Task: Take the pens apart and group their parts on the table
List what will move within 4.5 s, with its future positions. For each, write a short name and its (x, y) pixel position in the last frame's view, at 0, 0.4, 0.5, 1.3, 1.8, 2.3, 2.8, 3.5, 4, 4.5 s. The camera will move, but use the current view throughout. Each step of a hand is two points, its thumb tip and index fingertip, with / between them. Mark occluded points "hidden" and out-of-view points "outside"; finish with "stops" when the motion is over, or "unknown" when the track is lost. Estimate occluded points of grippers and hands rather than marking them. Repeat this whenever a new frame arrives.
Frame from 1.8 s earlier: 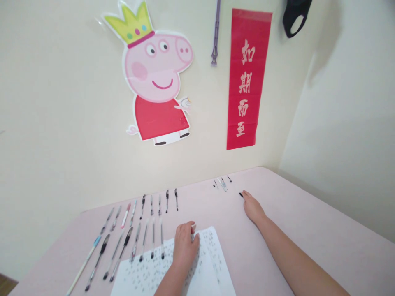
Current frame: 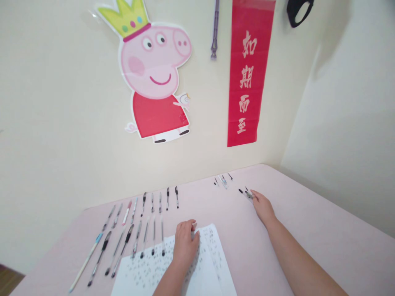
clear pen: (162, 238) (162, 238) (162, 238) (162, 238) (172, 232) (182, 226) (192, 220) (191, 226) stops
left hand: (195, 233)/(196, 224) (195, 234)/(197, 224) (195, 234)/(197, 224) (185, 229)/(190, 225) (174, 228)/(178, 222) (158, 230)/(162, 225) (187, 226)/(194, 221) (190, 227)/(193, 228) stops
right hand: (254, 197)/(249, 190) (252, 198)/(246, 193) (252, 198)/(246, 192) (196, 230)/(187, 222) (198, 231)/(191, 222) (198, 231)/(191, 222) (201, 211)/(197, 213) (195, 218)/(194, 221) (194, 222)/(193, 222) (197, 218)/(194, 219)

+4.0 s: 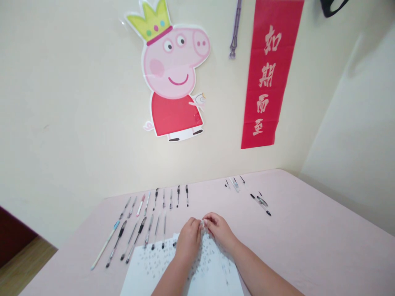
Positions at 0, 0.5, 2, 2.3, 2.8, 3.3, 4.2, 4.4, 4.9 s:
clear pen: (201, 224) (202, 224) (199, 224) (200, 226) (199, 226) (194, 226) (194, 226) (192, 221) (193, 220)
left hand: (201, 225)/(205, 227) (200, 226)/(203, 227) (198, 227)/(201, 229) (198, 229)/(202, 229) (199, 228)/(201, 225) (194, 228)/(197, 226) (184, 214)/(189, 216) (184, 216)/(186, 216) (189, 219)/(188, 216)
right hand: (204, 221)/(203, 222) (207, 218)/(204, 218) (203, 224)/(200, 221) (204, 225)/(201, 225) (204, 225)/(201, 225) (210, 217)/(208, 216) (218, 216)/(213, 213) (212, 213)/(210, 215) (206, 218)/(206, 228)

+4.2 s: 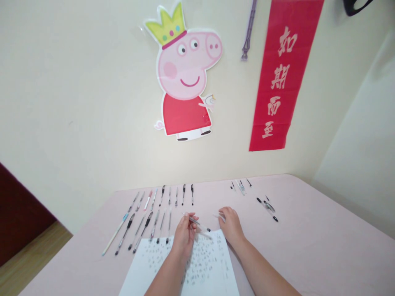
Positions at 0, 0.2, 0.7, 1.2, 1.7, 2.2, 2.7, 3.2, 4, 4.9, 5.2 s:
left hand: (189, 212)/(193, 214) (188, 214)/(190, 213) (193, 217)/(193, 214) (195, 216)/(194, 215) (199, 217)/(198, 213) (198, 216)/(198, 215) stops
right hand: (222, 217)/(217, 214) (217, 213)/(214, 215) (210, 218)/(210, 227) (213, 215)/(212, 225) (213, 213)/(213, 222) (213, 214)/(212, 223) (212, 215)/(212, 224) (212, 216)/(211, 223) (212, 214)/(212, 224) (211, 217)/(211, 222) (210, 218)/(210, 218)

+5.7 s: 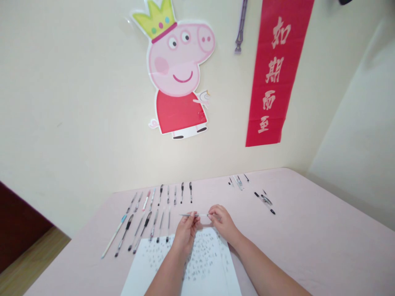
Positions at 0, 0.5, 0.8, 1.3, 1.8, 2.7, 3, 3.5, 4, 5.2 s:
clear pen: (195, 215) (195, 215) (195, 215) (194, 214) (194, 215) (192, 215) (192, 215) (190, 218) (194, 215) (202, 222)
thin ink refill: hidden hidden hidden hidden hidden hidden hidden (201, 210) (214, 206) (211, 208)
left hand: (194, 213)/(195, 213) (194, 214)/(195, 213) (194, 214)/(195, 213) (192, 214)/(193, 213) (192, 213)/(193, 213) (196, 213)/(196, 214) (195, 213)/(195, 214) (184, 213)/(183, 214) (191, 211)/(191, 215) (204, 217)/(202, 221)
right hand: (209, 215)/(209, 217) (210, 213)/(209, 217) (210, 215)/(210, 219) (214, 215)/(211, 214) (212, 220)/(208, 218) (207, 219)/(207, 223) (208, 219)/(208, 223) (219, 209)/(219, 210) (230, 205)/(230, 207) (207, 225)/(202, 225)

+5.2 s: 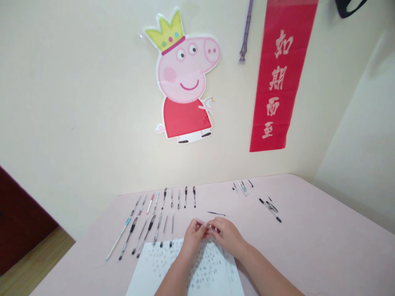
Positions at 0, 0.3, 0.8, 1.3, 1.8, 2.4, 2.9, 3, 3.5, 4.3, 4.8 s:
clear pen: (207, 227) (212, 229) (213, 232) (213, 231) hidden hidden hidden hidden hidden hidden hidden
thin ink refill: (217, 214) (217, 214) (217, 214) (215, 214) (215, 218) (211, 211) hidden hidden hidden (223, 184) (224, 186)
small black end plug: (215, 224) (215, 224) (215, 224) (215, 224) (215, 219) hidden hidden hidden hidden hidden (223, 188)
left hand: (208, 222)/(206, 226) (215, 230)/(212, 235) (215, 233)/(213, 237) (215, 233)/(214, 237) (215, 233)/(213, 237) (213, 233)/(212, 236) (213, 234)/(212, 236) (213, 233)/(212, 237) (212, 234)/(212, 236) (212, 234)/(212, 237) (202, 221)/(212, 235)
right hand: (212, 231)/(207, 230) (221, 227)/(218, 227) (222, 229)/(223, 226) (218, 229)/(214, 213) (219, 225)/(212, 214) (218, 224)/(207, 216) (222, 202)/(216, 194) (223, 199)/(217, 191) (224, 193)/(220, 186) (224, 193)/(218, 188) (206, 205)/(202, 203)

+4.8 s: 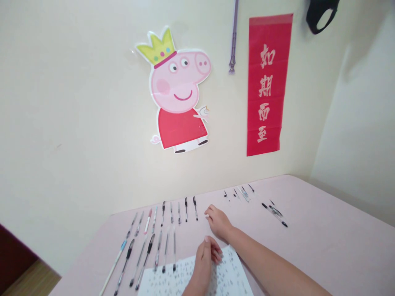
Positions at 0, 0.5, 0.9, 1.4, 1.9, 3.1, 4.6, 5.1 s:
gel pen with black grip: (196, 208) (196, 206) (199, 208) (205, 216) (201, 239) (208, 261) (214, 271) (213, 259)
left hand: (208, 236)/(220, 251) (205, 236)/(206, 236) (206, 236)/(204, 236) (206, 234)/(204, 234) (197, 232)/(199, 228) (211, 235)/(211, 240) (216, 242)/(218, 243) (213, 239)/(210, 234)
right hand: (210, 216)/(205, 215) (196, 217)/(194, 212) (199, 220)/(199, 218) (212, 229)/(208, 223) (216, 261)/(212, 255) (212, 243)/(212, 241) (222, 231)/(218, 225) (224, 238)/(221, 239)

